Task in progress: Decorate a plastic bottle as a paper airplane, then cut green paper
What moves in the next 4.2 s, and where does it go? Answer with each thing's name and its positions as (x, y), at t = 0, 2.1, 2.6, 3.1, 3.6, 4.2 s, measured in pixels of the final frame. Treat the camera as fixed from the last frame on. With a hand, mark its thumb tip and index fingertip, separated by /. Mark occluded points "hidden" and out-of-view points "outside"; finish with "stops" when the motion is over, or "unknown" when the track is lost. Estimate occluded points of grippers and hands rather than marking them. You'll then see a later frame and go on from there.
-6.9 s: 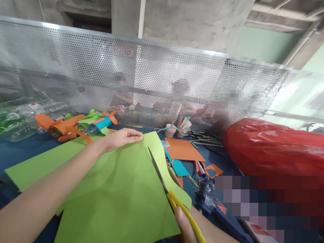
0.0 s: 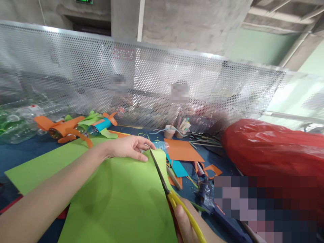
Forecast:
large green paper sheet: (120, 201) (121, 201) (120, 202) (109, 202) stops
scissors with yellow and red handles: (169, 194) hidden (169, 192) (162, 196) (160, 203) (174, 183)
green paper strip: (161, 162) (162, 162) (161, 160) (164, 162) (154, 160) (174, 160)
left hand: (148, 161)/(155, 151) (149, 164)/(156, 153) (148, 164)/(156, 152) (146, 146)/(147, 140) (143, 140)/(144, 131) (146, 139)/(146, 137)

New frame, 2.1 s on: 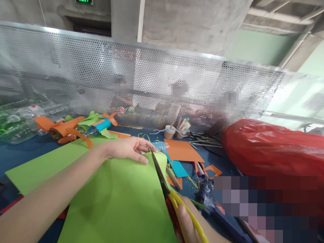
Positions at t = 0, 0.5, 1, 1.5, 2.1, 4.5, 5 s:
large green paper sheet: (120, 201) (120, 202) (109, 202) (109, 202) (109, 202) (97, 236) (94, 241)
scissors with yellow and red handles: hidden (169, 192) (161, 196) (159, 203) (175, 181) stops
green paper strip: (162, 163) (160, 160) (164, 162) (153, 160) (174, 160) stops
left hand: (149, 164)/(156, 154) (148, 164)/(156, 152) (146, 146)/(147, 140) (143, 140)/(144, 131) (146, 139)/(146, 138) unknown

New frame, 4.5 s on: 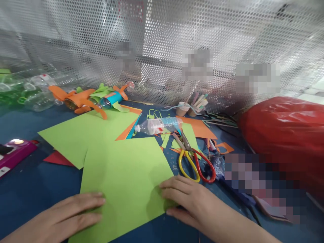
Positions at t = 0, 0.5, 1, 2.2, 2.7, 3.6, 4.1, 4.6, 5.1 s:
large green paper sheet: (124, 184) (122, 187) (126, 171) (127, 169) (127, 169) stops
right hand: (165, 212)/(159, 203) (163, 230)/(160, 204) (167, 179)/(166, 172) (163, 174)/(161, 167) (165, 175)/(164, 177) (162, 175)/(165, 178) (164, 174)/(164, 175) (142, 215)/(130, 196) (142, 214)/(131, 196)

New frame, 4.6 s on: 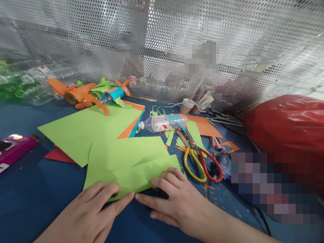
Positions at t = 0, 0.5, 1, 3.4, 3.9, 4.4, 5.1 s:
large green paper sheet: (129, 165) (129, 166) (129, 165) (129, 167) (129, 166) (133, 164) (145, 154)
left hand: (108, 213)/(130, 200) (118, 216)/(134, 198) (123, 221)/(137, 194) unknown
right hand: (149, 215)/(135, 195) (149, 214)/(137, 195) (152, 201)/(144, 194) (162, 191)/(154, 187) (177, 171)/(174, 181) (178, 166)/(175, 166) (178, 166)/(177, 169)

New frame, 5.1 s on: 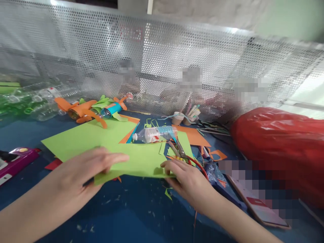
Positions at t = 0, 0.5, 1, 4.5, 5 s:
large green paper sheet: (136, 161) (163, 131) (156, 139) (136, 119) (135, 119)
right hand: (166, 173)/(165, 175) (188, 145)/(183, 138) (183, 151)/(179, 144) unknown

